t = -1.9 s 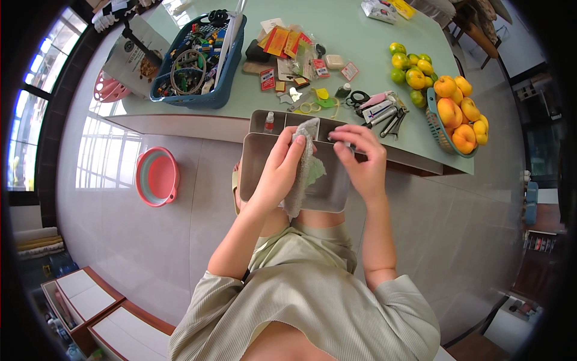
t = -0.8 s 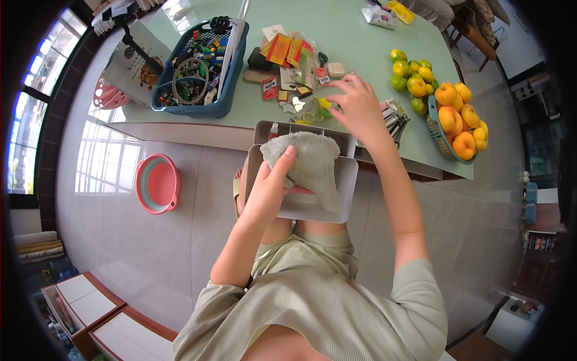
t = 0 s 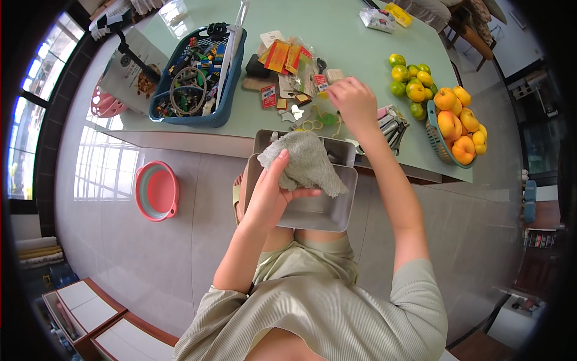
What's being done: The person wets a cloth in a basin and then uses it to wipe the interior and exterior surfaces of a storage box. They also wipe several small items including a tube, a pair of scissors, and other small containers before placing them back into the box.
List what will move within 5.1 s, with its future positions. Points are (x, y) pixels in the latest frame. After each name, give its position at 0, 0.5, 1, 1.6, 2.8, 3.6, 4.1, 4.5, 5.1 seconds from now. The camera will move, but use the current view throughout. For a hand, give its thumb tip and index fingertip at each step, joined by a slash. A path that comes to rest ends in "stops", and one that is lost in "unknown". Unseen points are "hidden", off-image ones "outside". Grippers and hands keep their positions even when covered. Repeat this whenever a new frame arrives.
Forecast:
gray-green cloth: (305, 162) (290, 167) (306, 169) (316, 165) (298, 198) (295, 186) (300, 187) (310, 185) (317, 182)
flat yellow plastic piece: (324, 95) (311, 159) (301, 188) (303, 177) (309, 196) (311, 179) (357, 158) (339, 157) (337, 155)
left hand: (282, 150)/(302, 146) (255, 161)/(296, 147) (292, 180)/(302, 167) (298, 180)/(306, 163) (287, 180)/(309, 184) (306, 181)/(300, 184) (306, 172)/(303, 171) (311, 166)/(312, 165) (307, 158)/(317, 161)
right hand: (330, 97)/(333, 95) (324, 155)/(322, 156) (310, 191)/(317, 186) (310, 185)/(312, 180) (311, 196)/(313, 184) (312, 183)/(315, 173) (362, 157)/(365, 150) (345, 157)/(346, 147) (338, 128)/(336, 122)

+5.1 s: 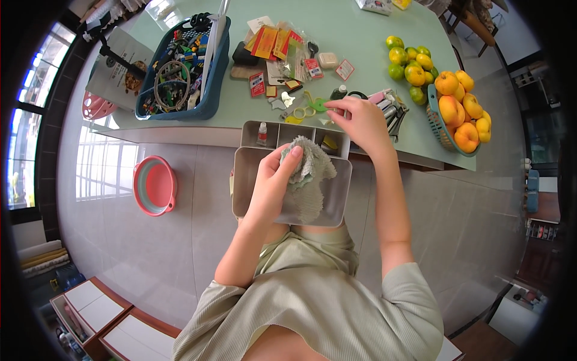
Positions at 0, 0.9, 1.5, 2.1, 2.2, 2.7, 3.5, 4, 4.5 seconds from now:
gray-green cloth: (309, 173) (309, 170) (296, 166) (305, 170) (303, 169) (295, 161) (298, 168) (304, 164) (289, 196)
flat green plastic piece: (319, 105) (329, 102) (316, 172) (303, 183) (301, 183) (314, 177) (291, 180) (288, 185) (285, 190)
left hand: (297, 148)/(309, 150) (285, 147)/(303, 146) (265, 162)/(292, 150) (285, 177)/(295, 161) (276, 174)/(289, 160) (261, 170)/(282, 152) (261, 171)/(287, 160) (292, 173)/(299, 155) (260, 168)/(281, 188)
right hand: (332, 114)/(330, 108) (339, 99)/(336, 99) (323, 167)/(323, 164) (306, 189)/(313, 187) (304, 190)/(311, 188) (320, 178)/(322, 174) (298, 189)/(305, 187) (308, 180)/(312, 174) (304, 204)/(313, 202)

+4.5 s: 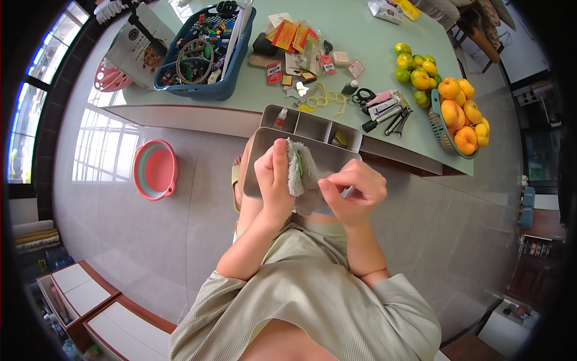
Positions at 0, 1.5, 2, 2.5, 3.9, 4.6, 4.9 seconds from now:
gray-green cloth: (302, 171) (313, 167) (314, 163) (314, 162) (320, 135) (318, 177) (329, 178)
flat green plastic piece: (299, 164) (336, 147) (348, 134) (339, 141) hidden hidden hidden
flat yellow plastic piece: (306, 108) (306, 108) (306, 108) (306, 108) (330, 88) (334, 158) (378, 151)
left hand: (277, 140)/(294, 164) (308, 152)/(311, 156) (305, 144)/(314, 138) (296, 140)/(311, 139) (290, 121)/(315, 118) (325, 171)/(317, 171) (326, 175)/(324, 166)
right hand: (316, 179)/(325, 177) (332, 155)/(332, 146) (351, 136)/(354, 126) (361, 123)/(364, 108) (330, 93)/(326, 93) (334, 159)/(336, 156) (373, 153)/(368, 157)

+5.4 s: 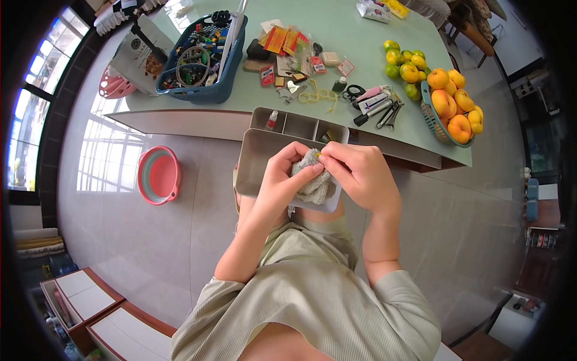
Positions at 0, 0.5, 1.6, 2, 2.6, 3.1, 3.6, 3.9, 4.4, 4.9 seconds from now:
gray-green cloth: (312, 180) (306, 167) (304, 163) (301, 162) (298, 148) (311, 148) (309, 144) (310, 143) (317, 140) (311, 161)
flat yellow plastic piece: (318, 154) (313, 151) hidden hidden (339, 130) (329, 135) stops
cream double-ring plastic tool: (328, 96) (328, 96) (328, 96) (328, 96) (328, 96) (328, 96) (328, 96) (328, 96) (330, 110) (310, 134)
left hand: (319, 167)/(316, 161) (300, 148)/(308, 156) (300, 150)/(307, 153) (302, 147)/(302, 151) (287, 132)/(292, 131) (300, 135)/(305, 132) (296, 129)/(302, 121) (297, 129)/(303, 120) (304, 129)/(312, 116) (309, 142)/(313, 138)
right hand: (327, 159)/(328, 158) (317, 170)/(323, 168) (312, 169)/(313, 162) (314, 160)/(316, 160) (340, 135)/(349, 136) (354, 116)/(354, 114) (334, 118)/(333, 108) (333, 116)/(332, 112) (365, 123)/(356, 122) (334, 156)/(330, 148)

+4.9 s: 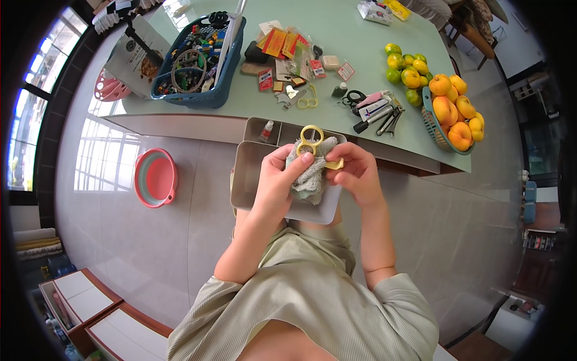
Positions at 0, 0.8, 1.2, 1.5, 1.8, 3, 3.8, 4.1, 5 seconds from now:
gray-green cloth: (309, 173) (309, 182) (304, 182) (301, 188) (288, 168) (287, 175) (302, 184) (299, 191) (291, 156)
cream double-ring plastic tool: (309, 145) (307, 161) (309, 158) (316, 173) (291, 153) (288, 153) (314, 146) (307, 165) (338, 136)
left hand: (308, 154)/(311, 149) (310, 163)/(316, 159) (310, 166)/(309, 160) (310, 178)/(304, 171) (283, 148)/(289, 147) (290, 158)/(286, 158) (303, 158)/(311, 159) (312, 179)/(314, 175) (270, 136)/(290, 134)
right hand: (334, 168)/(329, 159) (329, 170)/(329, 170) (330, 156)/(329, 166) (325, 164)/(334, 171) (315, 155)/(309, 168) (313, 147)/(307, 128) (311, 160)/(312, 136) (315, 168)/(308, 148) (345, 141)/(350, 130)

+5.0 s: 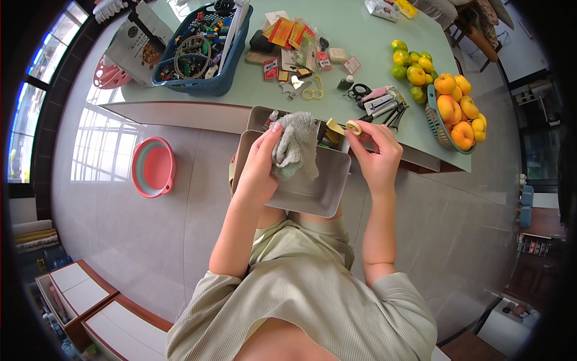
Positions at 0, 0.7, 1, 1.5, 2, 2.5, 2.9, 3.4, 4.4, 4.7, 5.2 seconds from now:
gray-green cloth: (296, 146) (302, 135) (304, 137) (314, 144) (309, 152) (304, 169) (315, 172) (302, 177) (303, 163) (296, 167) (306, 168)
cream double-ring plastic tool: (346, 128) (335, 137) (335, 137) (335, 137) hidden hidden hidden hidden hidden hidden hidden
cream double-ring plastic tool: (313, 93) (313, 93) (313, 92) (325, 79) (329, 137) (315, 151) (321, 155) (312, 157) (309, 138) (295, 144) (321, 144)
left hand: (276, 125)/(296, 124) (293, 129)/(300, 116) (295, 128)/(303, 116) (307, 140)/(316, 126) (311, 149)/(313, 132) (307, 156)/(310, 149) (320, 170)/(317, 157) (309, 167)/(313, 162) (299, 149)/(308, 137) (297, 148)/(307, 138) (291, 147)/(311, 141)
right hand: (351, 134)/(356, 123) (330, 103)/(327, 95) (319, 102)/(317, 88) (327, 98)/(331, 89) (336, 150)/(339, 133) (322, 170)/(323, 146) (323, 179)/(318, 150) (321, 169)/(313, 144) (312, 151)/(316, 122) (309, 159)/(303, 130) (319, 155)/(329, 135)

